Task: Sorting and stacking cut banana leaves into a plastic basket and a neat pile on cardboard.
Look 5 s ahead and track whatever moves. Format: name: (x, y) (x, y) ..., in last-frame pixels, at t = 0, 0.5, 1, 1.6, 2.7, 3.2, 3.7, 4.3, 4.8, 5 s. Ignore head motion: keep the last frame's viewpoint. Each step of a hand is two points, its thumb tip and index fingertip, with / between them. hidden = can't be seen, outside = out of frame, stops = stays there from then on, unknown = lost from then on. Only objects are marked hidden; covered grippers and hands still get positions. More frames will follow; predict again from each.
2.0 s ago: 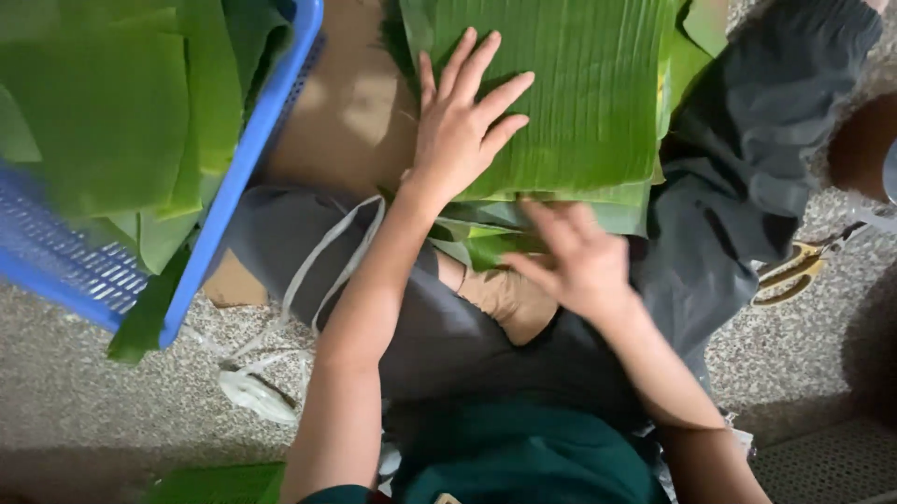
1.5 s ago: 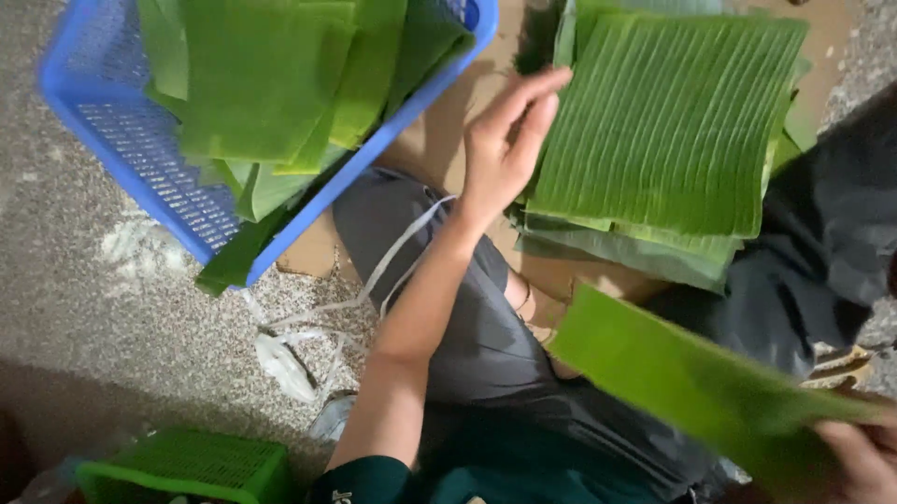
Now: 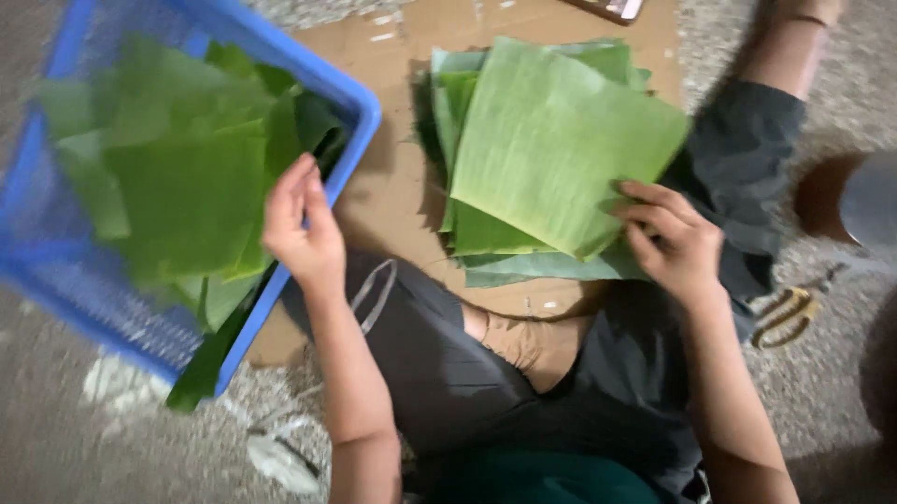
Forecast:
ribbed pale banana leaf square: (561, 147) (651, 220) (718, 274) (694, 283) stops
yellow-green banana leaf square: (189, 199) (173, 203) (59, 196) (461, 125) (561, 122) (567, 114) (567, 114) (496, 109) (704, 70) (777, 108)
large blue-green banana leaf: hidden hidden hidden (93, 184) (93, 184) (93, 148) outside (198, 157) (466, 50) (501, 103)
left hand: (313, 184)/(311, 163) (248, 244)/(214, 226) (11, 263)/outside (407, 207)/(410, 176) (142, 178)/(120, 161) (152, 205)/(139, 203) outside (97, 243)/(80, 235) (351, 91)/(327, 126) (426, 117)/(425, 99)

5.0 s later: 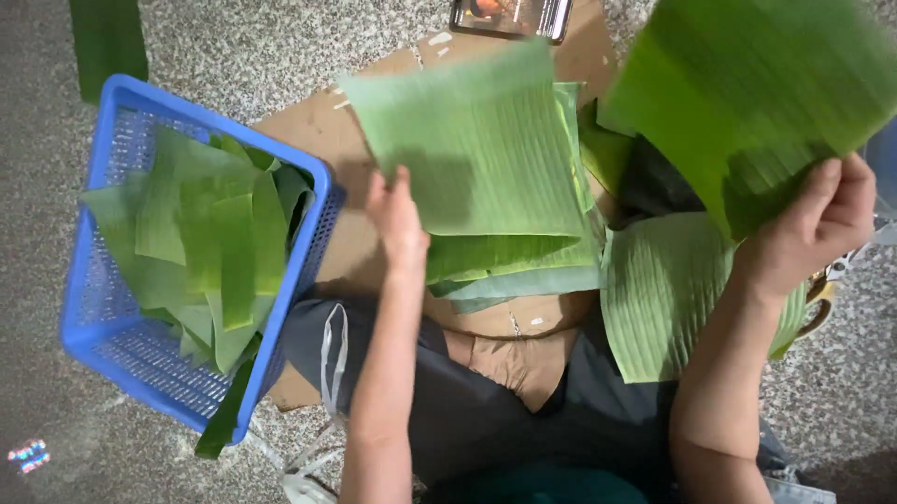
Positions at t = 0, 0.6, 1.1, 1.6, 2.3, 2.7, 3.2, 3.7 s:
yellow-green banana leaf square: (757, 98) (629, 221) (524, 330) (509, 210) (506, 207) (501, 203) stops
large blue-green banana leaf: (469, 147) (471, 103) stops
bright green banana leaf piece: hidden hidden hidden hidden (213, 224) (213, 224) (239, 233) (213, 229)
glossy green banana leaf square: hidden hidden hidden hidden (225, 229) (225, 229) (253, 233) (236, 232)
left hand: (402, 173)/(401, 157) (401, 232)/(418, 205) (483, 325)/(482, 318) (431, 215)/(417, 195) (430, 214)/(409, 197) (436, 207)/(414, 197) (259, 264)/(209, 275) (166, 271)/(155, 267)
right hand: (829, 160)/(820, 149) (750, 319)/(734, 332) (641, 278)/(607, 230) (586, 222)/(601, 223) (586, 208)/(597, 211) (587, 208)/(599, 190) (681, 218)/(690, 202) (675, 231)/(686, 209)

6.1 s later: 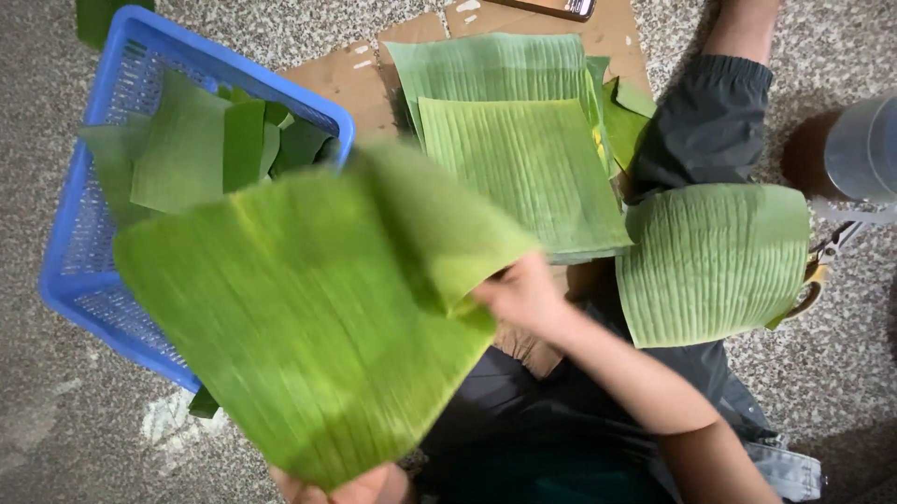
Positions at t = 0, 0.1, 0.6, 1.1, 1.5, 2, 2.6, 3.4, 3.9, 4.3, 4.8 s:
bright green banana leaf piece: (442, 224) (499, 155) (522, 151) (516, 149) (522, 224) (522, 224) (522, 224) (522, 224) (522, 224) hidden hidden
glossy green banana leaf square: (301, 329) (310, 282) (288, 306) (321, 293) (435, 339) (504, 191) (519, 138) (517, 63) stops
dark green banana leaf rectangle: hidden hidden (241, 259) (241, 259) (241, 259) (241, 259) (241, 259) (235, 242) (220, 250) (422, 130) (528, 138)
left hand: outside/(297, 490) (307, 465)/(280, 423) (256, 404)/(249, 381) (287, 396)/(276, 361) (405, 437)/(396, 441) (317, 190)/(380, 168) (423, 164)/(415, 141) (206, 229)/(190, 208) (179, 276)/(170, 275) (449, 226)/(439, 200) (497, 218)/(507, 203)
right hand: (454, 286)/(448, 262) (481, 250)/(473, 227) (597, 170)/(585, 142) (589, 184)/(579, 163) (552, 303)/(555, 218) (562, 142)/(571, 143) (588, 87)/(598, 87) (687, 147)/(689, 136) (680, 214)/(686, 198) (546, 234)/(557, 167) (610, 174)/(629, 145)

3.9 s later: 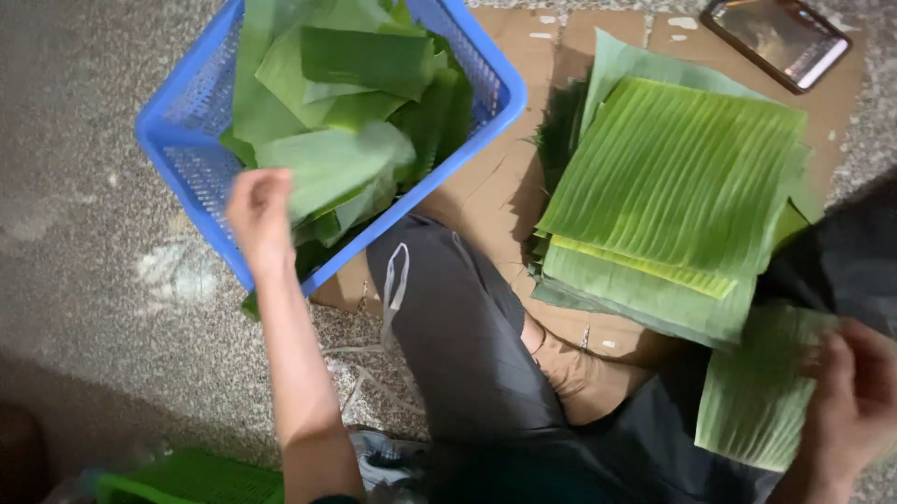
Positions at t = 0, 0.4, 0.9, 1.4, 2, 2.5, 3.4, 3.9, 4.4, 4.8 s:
dark green banana leaf rectangle: (336, 168) (627, 147) (695, 190) (698, 198) (680, 191) (680, 191) hidden hidden hidden hidden
deep green banana leaf square: (292, 77) (292, 77) (292, 77) (292, 77) (292, 77) (296, 78) (719, 181) (722, 175) (718, 179) (596, 219)
large pale ribbed banana leaf: (259, 91) (259, 91) (259, 91) (259, 91) (259, 91) (259, 91) (259, 91) (259, 91) (259, 91) (287, 99)
left hand: (293, 178)/(285, 173) (604, 256)/(612, 227) (622, 256)/(643, 247) (590, 245)/(622, 234) (398, 150)/(386, 117) (319, 121)/(312, 135) (579, 187)/(565, 178) (623, 216)/(631, 178) (627, 219)/(601, 146) (368, 165)/(332, 128)
right hand: (829, 342)/(843, 328) (709, 311)/(748, 246) (768, 266)/(806, 246) (758, 271)/(807, 253) (806, 296)/(846, 279) (784, 328)/(809, 309) (788, 184)/(802, 220) (767, 204)/(824, 190) (743, 230)/(830, 199) (851, 238)/(855, 225)

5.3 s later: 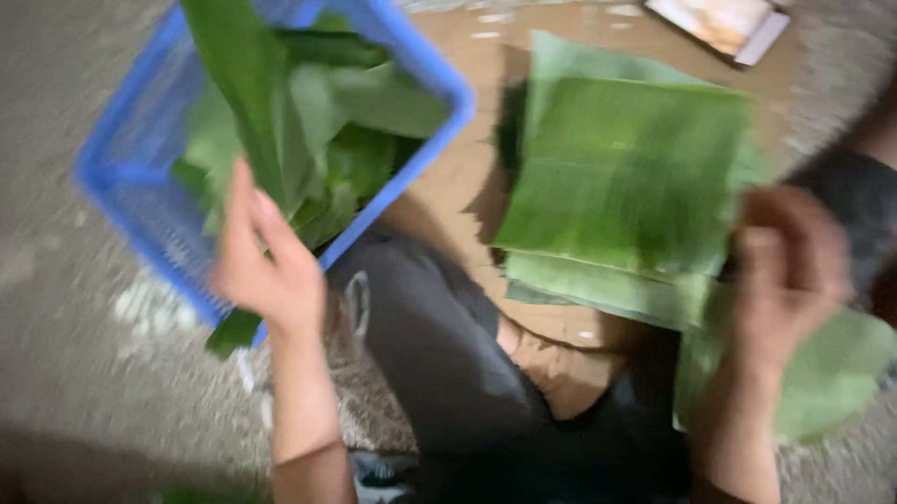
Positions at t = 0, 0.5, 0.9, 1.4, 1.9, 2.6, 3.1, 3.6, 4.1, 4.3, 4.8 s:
large pale ribbed banana leaf: (252, 98) (639, 149) (634, 160) (627, 162) (636, 138) (649, 136) (634, 163) (636, 143) (648, 134) (641, 138) (630, 160)
small folded banana leaf piece: hidden hidden hidden hidden (189, 177) (207, 176) (227, 143) (146, 178) (189, 186) (118, 235) (291, 226)
left hand: (269, 200)/(244, 168) (689, 280)/(706, 242) (640, 247)/(622, 215) (643, 288)/(649, 216) (284, 228)/(273, 168) (298, 211)/(220, 157) (200, 185)/(164, 155) (76, 198)/(60, 187) (138, 224)/(119, 195) (70, 279)/(45, 265) (209, 269)/(213, 245)
right hand: (757, 234)/(771, 195) (726, 225)/(747, 191) (732, 235)/(747, 205) (737, 236)/(756, 206) (814, 219)/(798, 213) (619, 232)/(611, 181) (599, 251)/(596, 224) (609, 260)/(614, 237) (623, 232)/(628, 177) (626, 218)/(627, 195) (604, 263)/(609, 226)

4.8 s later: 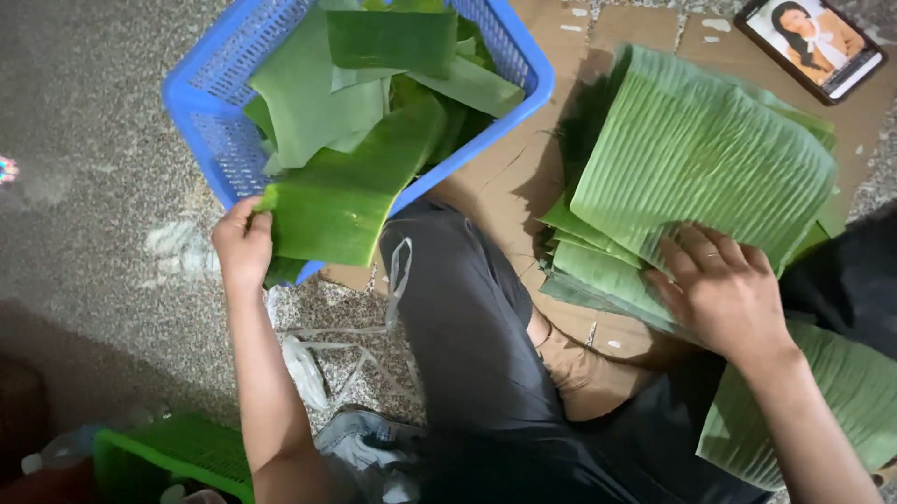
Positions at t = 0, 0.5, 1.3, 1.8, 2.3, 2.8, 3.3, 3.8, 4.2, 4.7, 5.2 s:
large pale ribbed banana leaf: (704, 168) (706, 138) (738, 167) stops
small folded banana leaf piece: (343, 189) (249, 128) (269, 129) (283, 130) stops
yellow-edged banana leaf piece: (311, 98) (311, 98) (233, 108) (559, 327) (629, 377) (588, 438) (543, 352) (557, 367) (592, 343) (608, 384) (668, 230)
left hand: (260, 220)/(267, 197) (240, 191)/(191, 167) (187, 148)/(179, 119) (565, 419)/(578, 399) (572, 351)/(568, 282) (568, 382)/(580, 351) (494, 321)/(485, 301) (496, 329)/(485, 330) (624, 469)/(628, 418) (609, 345)/(611, 290) (635, 152)/(607, 162)
right hand: (657, 270)/(669, 233) (679, 261)/(695, 223) (688, 318)/(701, 289) (672, 376)/(605, 338) (641, 405)/(637, 368) (615, 468)/(611, 456) (629, 385)/(659, 324) (646, 372)/(661, 354) (601, 466)/(618, 400) (709, 476)/(689, 444) (811, 239)/(819, 246)

